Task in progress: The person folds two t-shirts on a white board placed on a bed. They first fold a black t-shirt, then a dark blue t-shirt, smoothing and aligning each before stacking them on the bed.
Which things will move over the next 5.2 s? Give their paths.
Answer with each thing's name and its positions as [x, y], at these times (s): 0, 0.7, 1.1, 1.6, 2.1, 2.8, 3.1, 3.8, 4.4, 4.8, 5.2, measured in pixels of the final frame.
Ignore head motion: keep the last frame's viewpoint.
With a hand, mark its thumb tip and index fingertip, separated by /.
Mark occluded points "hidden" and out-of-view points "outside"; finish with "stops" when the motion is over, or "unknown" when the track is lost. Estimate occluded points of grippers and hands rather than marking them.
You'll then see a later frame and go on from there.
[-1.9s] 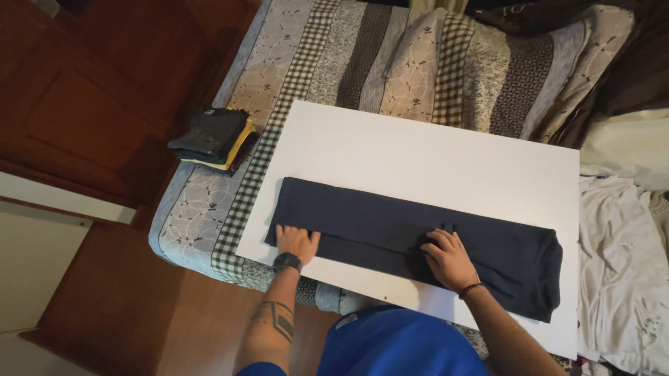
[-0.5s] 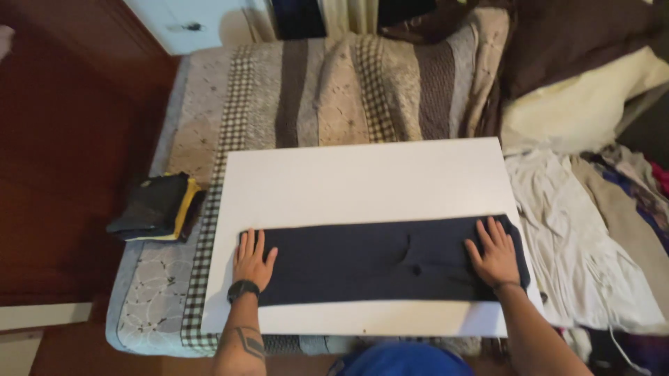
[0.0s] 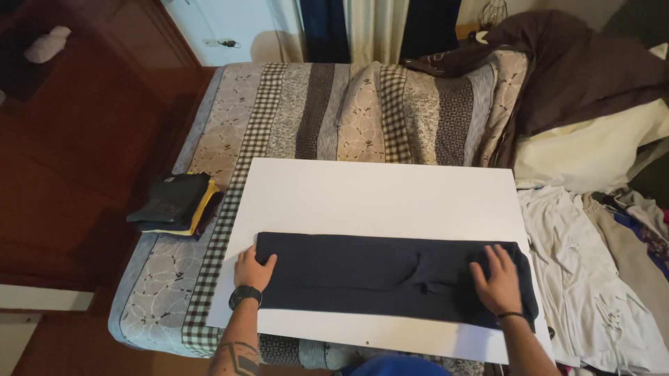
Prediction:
dark blue t-shirt: [392, 278] [393, 278] [403, 279] [411, 279] [415, 274] [426, 277] [433, 278] [435, 280] stops
left hand: [274, 257]/[257, 249] [268, 267]/[266, 260] [294, 276]/[295, 246] [357, 326]/[353, 312] [362, 305]/[355, 309] [394, 298]/[373, 287] [398, 316]/[383, 302] [389, 316]/[381, 288] [380, 306]/[378, 295] [366, 268]/[357, 245] [359, 244]/[360, 241]
right hand: [473, 268]/[487, 249] [333, 278]/[330, 272] [281, 257]/[284, 258] [304, 259]/[302, 254] [303, 252]/[305, 247] [369, 261]/[369, 250] [399, 267]/[398, 253] [396, 279]/[399, 255] stops

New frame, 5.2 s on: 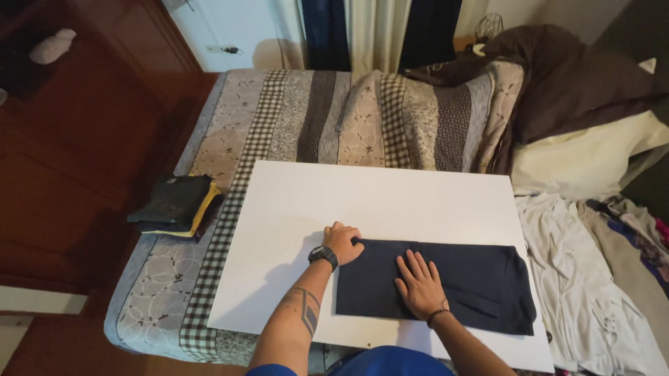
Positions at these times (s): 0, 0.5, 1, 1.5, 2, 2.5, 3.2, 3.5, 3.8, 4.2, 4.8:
dark blue t-shirt: [434, 284] [434, 284] [435, 285] [425, 281] [410, 282] [420, 281] [416, 284] [416, 284] [418, 287] [422, 260] [401, 265]
left hand: [360, 244]/[360, 242] [351, 239]/[347, 237] [359, 270]/[346, 259] [356, 261]/[343, 243] [373, 278]/[357, 239] [397, 282]/[393, 254] [416, 308]/[407, 264] [398, 279]/[382, 253] [395, 281]/[387, 270] [407, 275]/[412, 253] [394, 325]/[395, 289]
right hand: [397, 281]/[398, 258] [397, 282]/[399, 259] [397, 281]/[398, 258] [344, 260]/[353, 249] [354, 254]/[355, 248] [437, 264]/[439, 257] [429, 281]/[436, 260] [430, 284]/[436, 271] [432, 280]/[433, 284] [431, 254]/[426, 263] [423, 264]/[415, 266]

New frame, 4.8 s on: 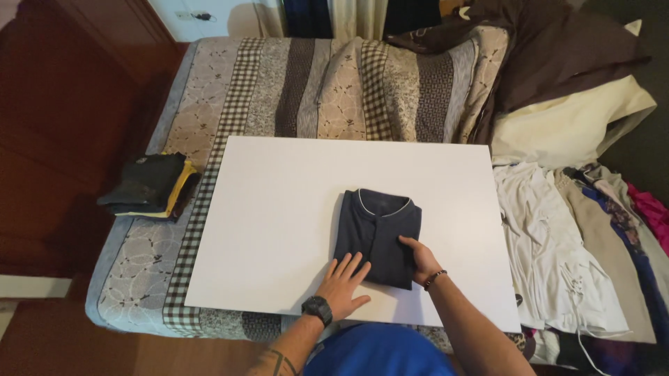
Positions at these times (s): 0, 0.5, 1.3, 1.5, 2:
dark blue t-shirt: [377, 238] [368, 234] [333, 237] [314, 237] [240, 235]
left hand: [369, 297]/[370, 262] [355, 272]/[361, 282] [317, 249]/[315, 240] [293, 251]/[291, 244] [222, 248]/[219, 240]
right hand: [398, 237]/[391, 239] [394, 235]/[382, 238] [357, 242]/[347, 244] [353, 235]/[350, 247] [310, 238]/[306, 242]

